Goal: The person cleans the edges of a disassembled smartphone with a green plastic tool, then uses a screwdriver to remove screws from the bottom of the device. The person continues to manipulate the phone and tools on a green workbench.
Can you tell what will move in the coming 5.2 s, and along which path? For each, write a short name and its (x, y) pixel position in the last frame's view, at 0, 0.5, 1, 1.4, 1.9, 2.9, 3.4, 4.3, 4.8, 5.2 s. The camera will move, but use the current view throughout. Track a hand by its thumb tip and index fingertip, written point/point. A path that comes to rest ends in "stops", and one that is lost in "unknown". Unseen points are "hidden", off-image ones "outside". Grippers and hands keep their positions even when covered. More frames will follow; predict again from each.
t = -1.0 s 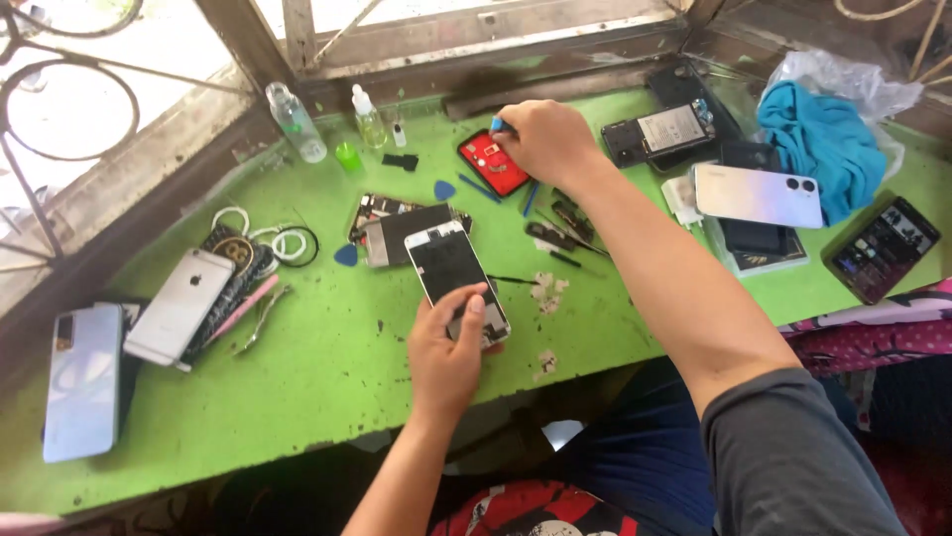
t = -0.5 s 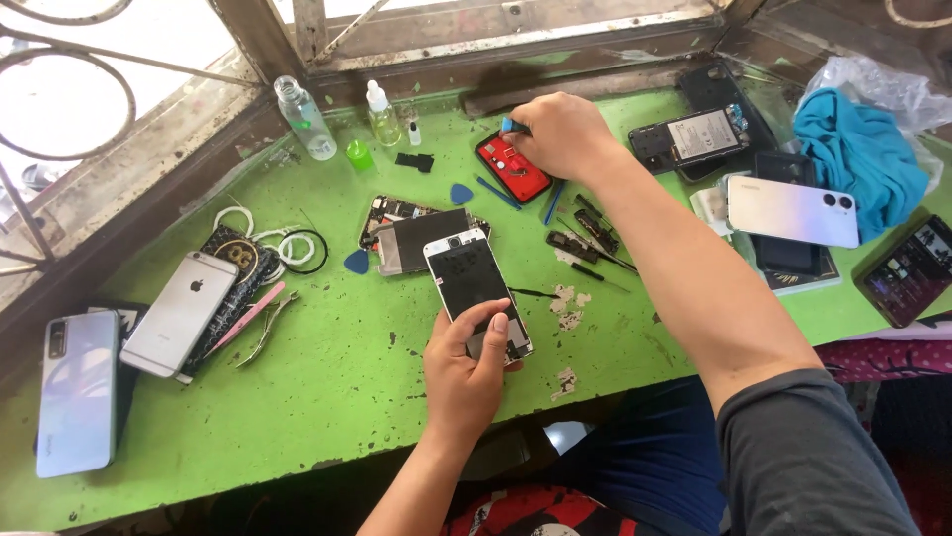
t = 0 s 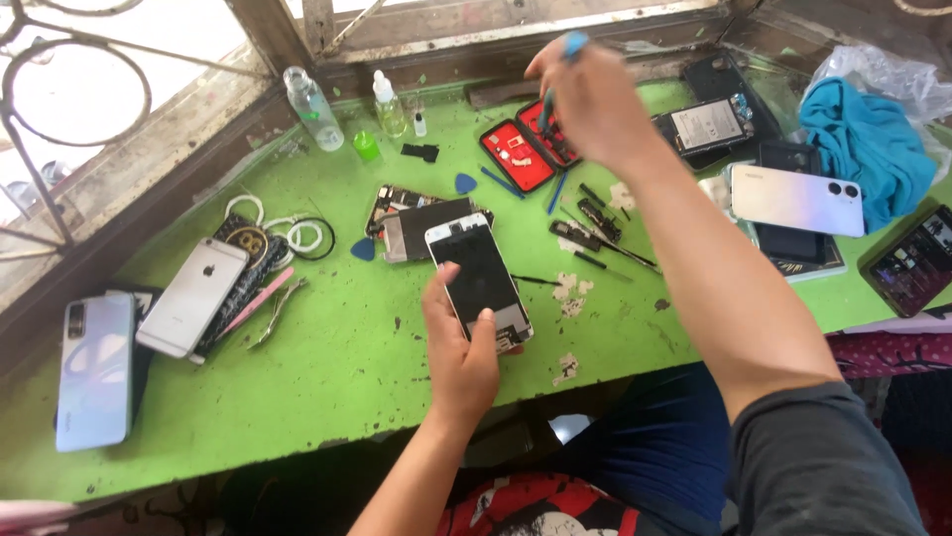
white-framed phone screen assembly: (478, 281) (443, 272) (436, 289) (431, 291) (427, 294) (425, 292) (425, 294) (419, 282) stops
blue-handled screwdriver: (558, 82) (601, 251) (574, 319) (559, 338) (549, 350) (593, 319) (558, 351) (527, 335) (525, 323) (524, 323)
left hand: (484, 313)/(455, 269) (458, 309)/(403, 269) (441, 315)/(404, 274) (438, 320)/(417, 278) (436, 319)/(422, 270) (438, 320)/(422, 269) (437, 320)/(422, 270) (436, 311)/(421, 269) (432, 310)/(424, 272) (434, 309)/(428, 274)
right hand: (561, 70)/(553, 106) (558, 256)/(653, 196) (545, 325)/(621, 303) (526, 346)/(601, 330) (516, 355)/(592, 343) (576, 316)/(649, 304) (531, 343)/(601, 348) (511, 345)/(550, 325) (523, 326)/(553, 301) (527, 329)/(552, 303)

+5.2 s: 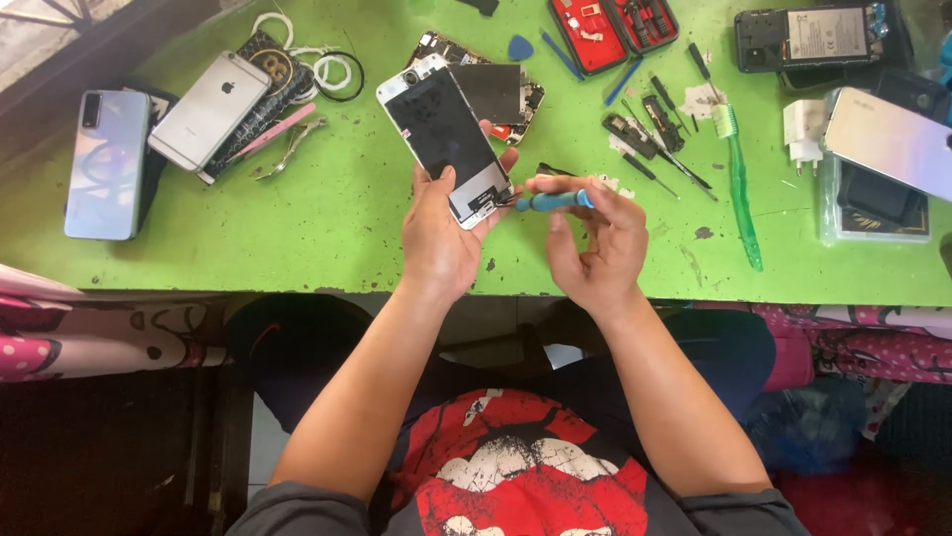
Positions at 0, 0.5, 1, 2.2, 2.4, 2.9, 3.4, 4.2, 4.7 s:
blue-handled screwdriver: (547, 201) (553, 192) (553, 192) (548, 189) (548, 193) (546, 184) (552, 181) (560, 178) (645, 122)
left hand: (453, 175)/(455, 135) (483, 200)/(457, 135) (488, 214)/(449, 127) (487, 207)/(442, 114) (487, 203)/(443, 117) (484, 203)/(446, 121) (483, 205)/(448, 123) (482, 205)/(446, 124) (473, 177)/(415, 161)
right hand: (549, 214)/(585, 179) (551, 207)/(594, 163) (553, 207)/(592, 162) (552, 201)/(589, 159) (540, 210)/(587, 163) (533, 206)/(583, 156) (534, 196)/(597, 148) (543, 191)/(618, 147) (635, 129)/(721, 100)

